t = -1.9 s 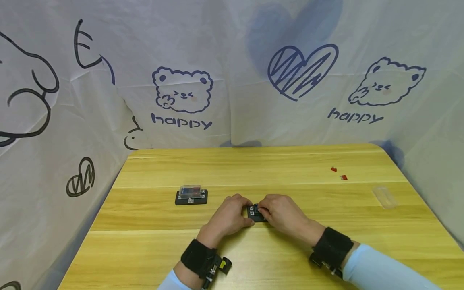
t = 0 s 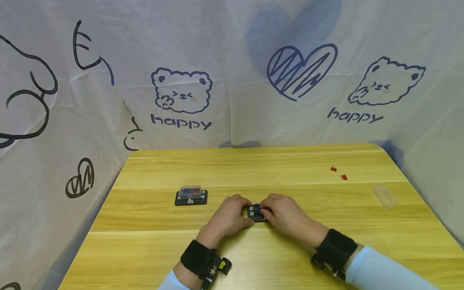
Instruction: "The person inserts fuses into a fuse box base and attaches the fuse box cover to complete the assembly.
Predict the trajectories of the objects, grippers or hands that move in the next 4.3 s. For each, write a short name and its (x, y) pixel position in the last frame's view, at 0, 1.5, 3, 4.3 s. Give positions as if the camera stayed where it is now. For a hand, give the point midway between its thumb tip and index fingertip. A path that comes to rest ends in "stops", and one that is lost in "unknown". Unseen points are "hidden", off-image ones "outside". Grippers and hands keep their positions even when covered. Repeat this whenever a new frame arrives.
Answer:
red blade fuse: (344, 177) (339, 172) hidden (273, 198)
right hand: (258, 206) (329, 172) (327, 172) (270, 196)

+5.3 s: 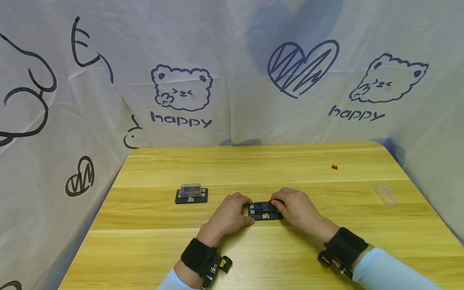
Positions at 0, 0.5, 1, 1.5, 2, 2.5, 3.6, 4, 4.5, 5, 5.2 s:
red blade fuse: (334, 167) (334, 167) (334, 167) (334, 167) (334, 167) (334, 167) (333, 168) (333, 168) (321, 175) (309, 179) (304, 180)
right hand: (268, 199) (267, 199) (267, 199) (267, 199) (267, 199) (269, 199) (322, 165) (326, 168) (316, 175) (315, 174) (306, 176)

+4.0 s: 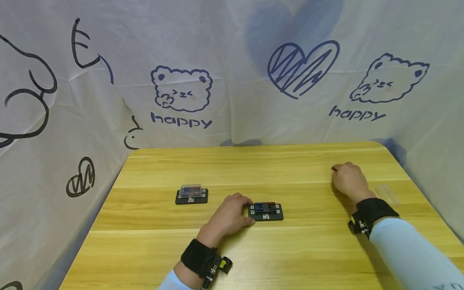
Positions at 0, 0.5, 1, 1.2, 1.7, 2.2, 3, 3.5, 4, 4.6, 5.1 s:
red blade fuse: (334, 168) (321, 176) (309, 180) (304, 181) (289, 185) (278, 198) (274, 206) (273, 206) (271, 204) (271, 206) (272, 208)
right hand: (326, 169) (316, 176) (316, 175) (306, 176) (286, 185) (275, 196) (270, 203) stops

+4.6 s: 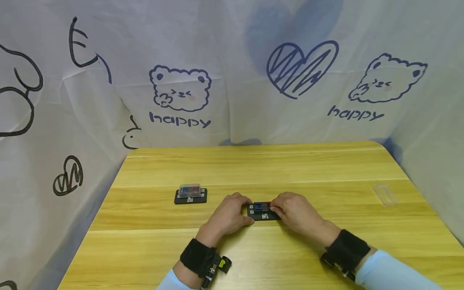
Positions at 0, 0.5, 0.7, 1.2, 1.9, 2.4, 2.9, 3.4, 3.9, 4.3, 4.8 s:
clear plastic fuse box cover: (385, 194) (385, 194) (385, 194) (385, 194) (385, 194) (376, 191) (366, 188) (356, 185) (309, 189) (281, 196) (267, 205)
right hand: (267, 204) (268, 207) (268, 206) (275, 205) (318, 190) (355, 188) (370, 191) (352, 188) (306, 185) (279, 193) (266, 201)

